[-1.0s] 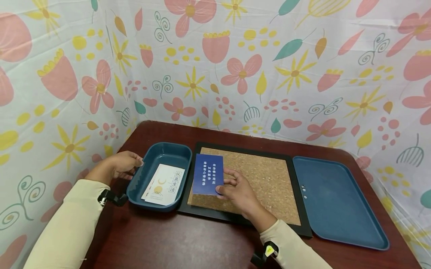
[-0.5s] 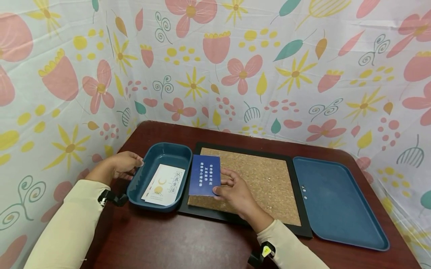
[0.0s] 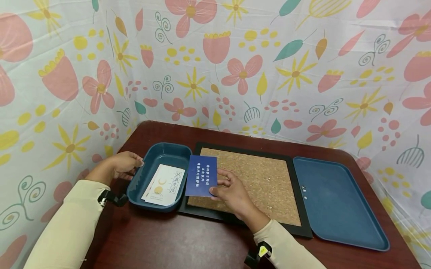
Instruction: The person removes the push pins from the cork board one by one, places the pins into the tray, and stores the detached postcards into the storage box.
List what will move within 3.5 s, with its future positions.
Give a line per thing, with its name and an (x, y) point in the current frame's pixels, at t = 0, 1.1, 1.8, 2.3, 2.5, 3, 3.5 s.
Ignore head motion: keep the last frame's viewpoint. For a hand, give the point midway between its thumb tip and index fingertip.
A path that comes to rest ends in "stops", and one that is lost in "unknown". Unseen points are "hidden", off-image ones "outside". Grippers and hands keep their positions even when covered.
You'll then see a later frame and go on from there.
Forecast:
dark blue postcard with white text: (201, 176) (192, 178) (186, 181) (181, 180) (166, 182) stops
right hand: (220, 180) (211, 182) (205, 183) (201, 184) (200, 185) (203, 185) (206, 185)

